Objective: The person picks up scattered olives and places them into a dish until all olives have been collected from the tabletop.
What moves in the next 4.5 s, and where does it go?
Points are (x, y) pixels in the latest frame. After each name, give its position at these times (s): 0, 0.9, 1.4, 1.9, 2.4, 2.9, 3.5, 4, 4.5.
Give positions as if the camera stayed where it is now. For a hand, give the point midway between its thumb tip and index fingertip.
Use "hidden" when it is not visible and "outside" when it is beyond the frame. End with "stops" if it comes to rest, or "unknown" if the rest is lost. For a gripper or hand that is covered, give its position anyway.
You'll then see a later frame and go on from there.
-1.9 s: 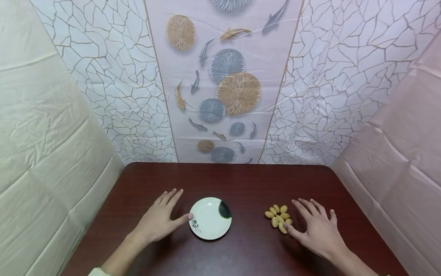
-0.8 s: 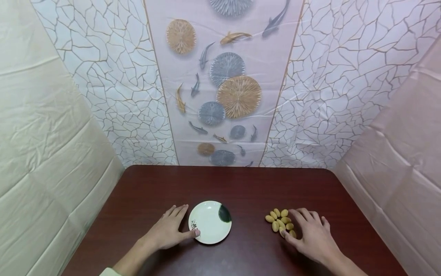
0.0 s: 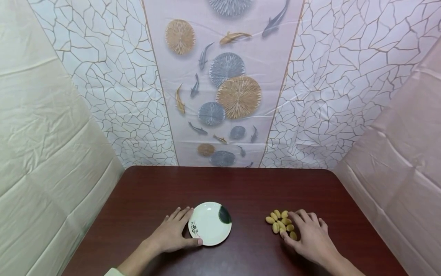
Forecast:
yellow-green olive: (283, 231) (283, 231) (283, 231) (284, 233) (281, 229) (269, 223) (257, 216) (244, 216) (235, 217)
right hand: (286, 222) (286, 227) (286, 235) (287, 234) (285, 230) (274, 224) (263, 218) (251, 216) (241, 218)

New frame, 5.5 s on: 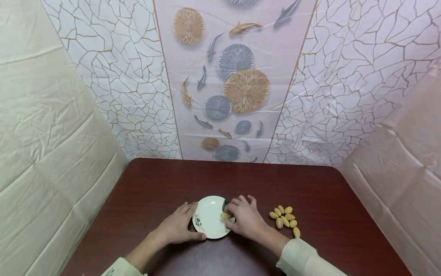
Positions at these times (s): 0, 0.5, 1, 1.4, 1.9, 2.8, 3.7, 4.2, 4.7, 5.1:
yellow-green olive: (225, 216) (218, 217) (216, 217) stops
right hand: (231, 216) (225, 216) (222, 217) (221, 218) (225, 216) (238, 217) (258, 219) (268, 218) (272, 217) (275, 217)

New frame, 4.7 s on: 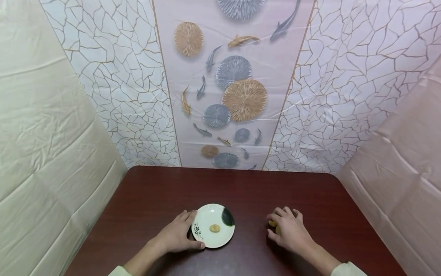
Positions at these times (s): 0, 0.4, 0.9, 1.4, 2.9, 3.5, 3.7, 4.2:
yellow-green olive: (273, 223) (273, 223) (274, 223) (273, 223) (260, 219) (249, 220) (246, 221) (239, 222)
right hand: (271, 224) (274, 224) (275, 224) (276, 223) (262, 219) (253, 220) (249, 221) (242, 222)

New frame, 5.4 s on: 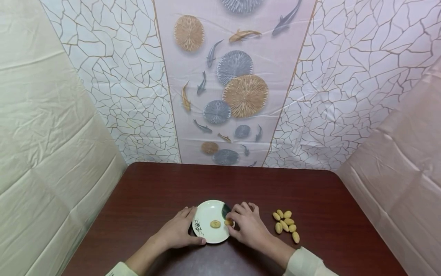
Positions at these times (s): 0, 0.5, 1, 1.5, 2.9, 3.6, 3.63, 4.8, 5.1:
right hand: (232, 223) (229, 223) (228, 221) (233, 221) (264, 224) (276, 227) (277, 227) (280, 228) (280, 228)

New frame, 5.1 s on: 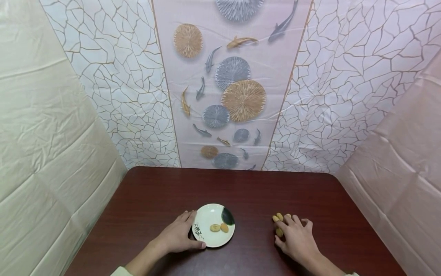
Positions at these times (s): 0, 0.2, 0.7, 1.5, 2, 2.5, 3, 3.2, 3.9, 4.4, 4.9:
yellow-green olive: (279, 232) (279, 232) (279, 232) (277, 229) (266, 226) (257, 224) (249, 224) (246, 225) (237, 228) (231, 229) (225, 231)
right hand: (279, 231) (280, 231) (279, 230) (277, 228) (268, 225) (259, 224) (252, 225) (248, 225) (240, 228) (234, 230) (230, 233)

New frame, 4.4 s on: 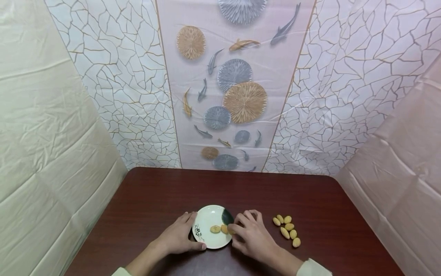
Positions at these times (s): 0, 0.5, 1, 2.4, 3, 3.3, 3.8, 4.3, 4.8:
yellow-green olive: (232, 231) (226, 232) (223, 234) (219, 236) stops
right hand: (235, 232) (231, 234) (227, 235) (222, 238) (221, 237) (225, 236) (232, 234) (241, 234) (248, 234)

